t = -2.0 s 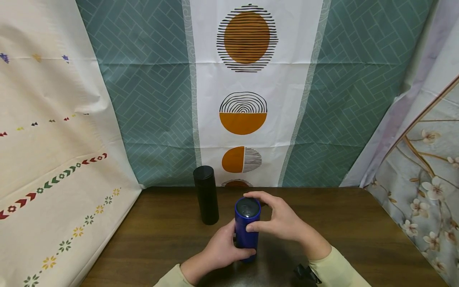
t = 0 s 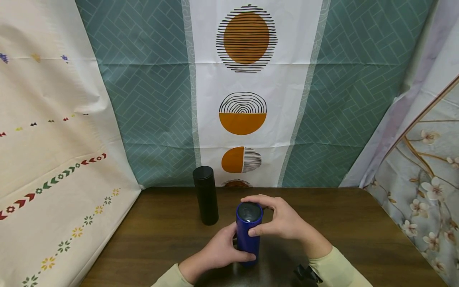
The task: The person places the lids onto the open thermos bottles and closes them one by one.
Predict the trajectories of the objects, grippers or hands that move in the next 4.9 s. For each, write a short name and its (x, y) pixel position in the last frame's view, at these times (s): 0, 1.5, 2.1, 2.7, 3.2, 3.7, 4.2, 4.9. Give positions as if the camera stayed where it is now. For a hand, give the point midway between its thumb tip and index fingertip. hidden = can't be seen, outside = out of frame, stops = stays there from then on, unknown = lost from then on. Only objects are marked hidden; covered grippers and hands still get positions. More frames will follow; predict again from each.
blue thermos lid with black top: (249, 215) (247, 212) (247, 216) (248, 216) (248, 215) (249, 213) (259, 194) (265, 181)
blue thermos bottle: (248, 243) (246, 240) (247, 244) (247, 244) (247, 243) (248, 240) (257, 219) (263, 205)
left hand: (253, 240) (251, 236) (251, 242) (252, 242) (252, 239) (254, 236) (260, 219) (265, 206)
right hand: (243, 216) (241, 212) (242, 215) (241, 217) (241, 215) (243, 212) (253, 194) (259, 181)

